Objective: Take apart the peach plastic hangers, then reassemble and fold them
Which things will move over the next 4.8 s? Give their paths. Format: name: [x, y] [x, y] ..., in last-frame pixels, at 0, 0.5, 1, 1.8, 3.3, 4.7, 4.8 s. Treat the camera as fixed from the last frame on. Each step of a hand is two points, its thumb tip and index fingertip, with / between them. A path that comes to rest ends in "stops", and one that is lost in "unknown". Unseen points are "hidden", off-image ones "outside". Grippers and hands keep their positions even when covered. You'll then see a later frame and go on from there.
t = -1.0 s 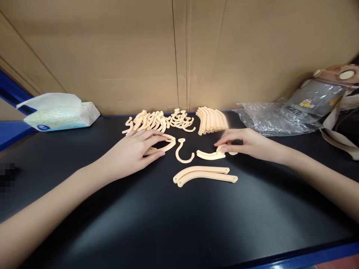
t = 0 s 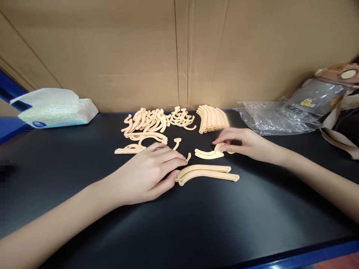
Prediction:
peach plastic hanger hook: [177, 146] [177, 146] [177, 146] [178, 152] [201, 164] [214, 139] [214, 138]
long peach hanger arm: [208, 174] [208, 174] [208, 174] [208, 174] [203, 180] [213, 193] [209, 189]
small curved peach hanger clip: [213, 155] [213, 156] [212, 156] [201, 154] stops
small curved peach hanger clip: [215, 152] [215, 152] [213, 153] [201, 152] stops
left hand: [179, 170]/[189, 166] [186, 179]/[197, 173] [184, 179]/[195, 175] [180, 165]/[186, 160] [176, 177]/[184, 174] [185, 174]/[181, 173] [183, 168]/[182, 167]
right hand: [220, 149]/[213, 147] [219, 149]/[212, 147] [219, 150]/[212, 147] [220, 145]/[213, 139] [215, 164]/[196, 156] [213, 157]/[214, 157] [213, 158]/[215, 160]

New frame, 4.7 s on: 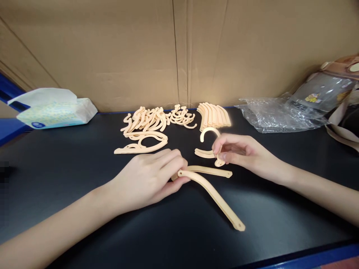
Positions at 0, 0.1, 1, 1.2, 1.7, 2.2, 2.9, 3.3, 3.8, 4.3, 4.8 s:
peach plastic hanger hook: [216, 137] [216, 137] [212, 148] [212, 148] [211, 148] [213, 143] stops
long peach hanger arm: [215, 194] [212, 190] [175, 153] [179, 159] [181, 170] [185, 171] [190, 175] [190, 174] stops
left hand: [186, 175]/[182, 174] [184, 168]/[182, 167] [180, 152]/[182, 149] [183, 161]/[187, 155] [187, 174]/[196, 168] [191, 179]/[198, 171] [188, 181]/[201, 174] [191, 180]/[203, 168] [192, 178]/[198, 171] [192, 177]/[198, 169] [190, 176]/[196, 167]
right hand: [215, 156]/[216, 157] [215, 157]/[217, 160] [212, 169]/[210, 171] [210, 168]/[208, 170] [208, 171]/[203, 168] [209, 166]/[205, 162] [209, 167]/[204, 162] [209, 167]/[203, 165] [210, 165]/[204, 164] stops

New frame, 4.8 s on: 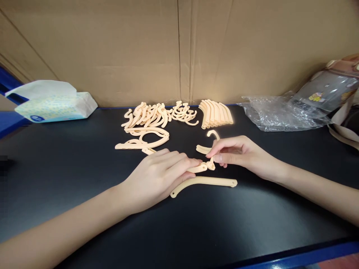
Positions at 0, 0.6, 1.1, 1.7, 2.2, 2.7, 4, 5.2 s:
peach plastic hanger hook: [217, 139] [218, 140] [222, 139] [221, 139] [219, 139] [210, 136] [191, 143] [191, 145]
long peach hanger arm: [191, 168] [193, 171] [196, 171] [196, 171] [194, 169] [178, 168] [160, 181] [159, 184]
long peach hanger arm: [203, 180] [203, 180] [203, 180] [203, 180] [203, 180] [203, 180] [207, 173] [208, 171]
left hand: [193, 172]/[199, 163] [193, 175]/[197, 167] [193, 176]/[200, 167] [194, 176]/[198, 168] [193, 173]/[196, 167] [186, 168]/[193, 160] [189, 160]/[193, 165] [190, 164]/[195, 173]
right hand: [213, 160]/[208, 159] [212, 165]/[206, 162] [212, 162]/[208, 163] [211, 161]/[208, 166] [210, 161]/[206, 164] [213, 171]/[196, 157] [209, 175]/[211, 174] [209, 173]/[213, 173]

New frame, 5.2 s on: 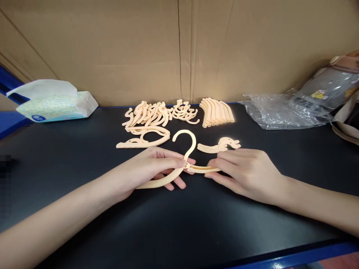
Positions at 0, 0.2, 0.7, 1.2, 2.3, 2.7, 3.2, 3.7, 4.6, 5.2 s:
peach plastic hanger hook: [192, 143] [196, 147] [196, 149] [200, 149] [204, 149] [205, 150] [200, 148] [201, 147] [203, 159] [204, 158]
long peach hanger arm: [160, 182] [161, 183] [162, 185] [165, 184] [174, 178] [174, 179] [179, 183] [191, 182] [204, 171] [206, 169]
long peach hanger arm: [209, 170] [209, 171] [207, 176] [212, 180] [214, 165] [215, 153] [209, 154] [210, 145] [204, 151] [208, 150]
left hand: [192, 162]/[196, 171] [193, 164]/[199, 168] [194, 167]/[199, 171] [196, 170]/[200, 183] [202, 177]/[189, 185] [201, 177]/[186, 185] [198, 188]/[193, 183] [197, 189]/[200, 176] [192, 169]/[196, 168] [190, 169]/[197, 167]
right hand: [210, 172]/[215, 171] [210, 171]/[215, 170] [208, 179]/[215, 175] [208, 184]/[225, 184] [213, 169]/[214, 166] [214, 169]/[211, 167] [212, 169]/[204, 161] [212, 160]/[211, 157] [218, 151]/[214, 156] [220, 144]/[215, 139]

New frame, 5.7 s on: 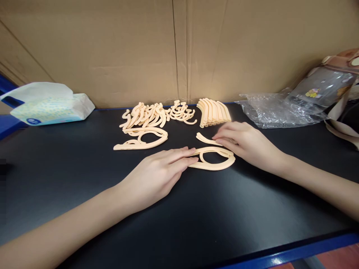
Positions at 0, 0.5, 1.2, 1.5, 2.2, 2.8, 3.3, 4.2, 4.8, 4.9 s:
peach plastic hanger hook: [202, 156] [204, 156] [209, 156] [209, 157] [211, 159] [209, 151] stops
long peach hanger arm: [206, 166] [208, 167] [214, 169] [215, 169] [217, 172] [214, 162] [201, 160] [201, 160] [199, 160] [199, 159]
long peach hanger arm: [206, 149] [208, 149] [213, 148] [214, 148] [216, 151] [211, 146] [203, 148] [203, 148] [207, 146] [207, 146]
small curved peach hanger clip: [212, 142] [213, 141] [214, 142] [214, 142] [215, 140] [219, 132] [201, 159] [197, 175] [193, 176] [191, 173]
small curved peach hanger clip: [211, 140] [212, 139] [212, 139] [213, 139] [213, 138] [220, 139] stops
left hand: [184, 169]/[198, 162] [192, 182]/[202, 163] [195, 193]/[208, 168] [197, 202]/[209, 169] [197, 201]/[210, 170] [197, 195]/[208, 159] [190, 170]/[191, 137] [201, 179]/[190, 167] [198, 180]/[183, 177] [196, 177]/[182, 176]
right hand: [218, 140]/[214, 142] [217, 140]/[215, 141] [216, 141]/[215, 141] [216, 141]/[215, 142] [217, 142]/[216, 142] [223, 136]/[219, 136] [219, 160]/[206, 161] [218, 168]/[200, 162] [209, 177]/[205, 163] [208, 171]/[207, 161]

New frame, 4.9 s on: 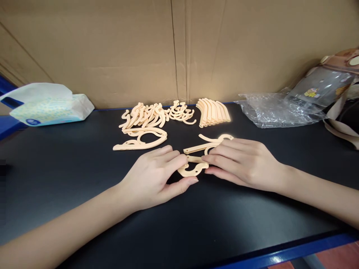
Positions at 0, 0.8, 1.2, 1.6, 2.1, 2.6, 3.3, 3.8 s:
peach plastic hanger hook: [206, 150] hidden hidden [207, 150] [206, 151] [205, 149] [201, 156] [191, 172]
long peach hanger arm: [197, 159] [209, 162] [207, 161] [206, 164] [202, 164] [203, 166] [196, 182] [197, 187]
long peach hanger arm: [205, 146] [203, 147] [203, 147] [204, 146] [203, 147] [200, 145] [191, 164] [181, 162]
small curved peach hanger clip: [190, 173] [185, 162] [184, 162] [183, 160] [182, 160] [181, 152] stops
left hand: [194, 177]/[181, 176] [184, 167]/[178, 174] [184, 166]/[178, 174] [183, 165]/[177, 173] [181, 164]/[177, 171] [179, 155]/[181, 160] [186, 164]/[180, 165] [182, 166]/[176, 166]
right hand: [207, 171]/[206, 161] [206, 169]/[208, 162] [208, 165]/[208, 163] [210, 164]/[212, 165] [208, 165]/[209, 165] [208, 165]/[208, 165] [206, 177]/[199, 173] [203, 184]/[197, 183]

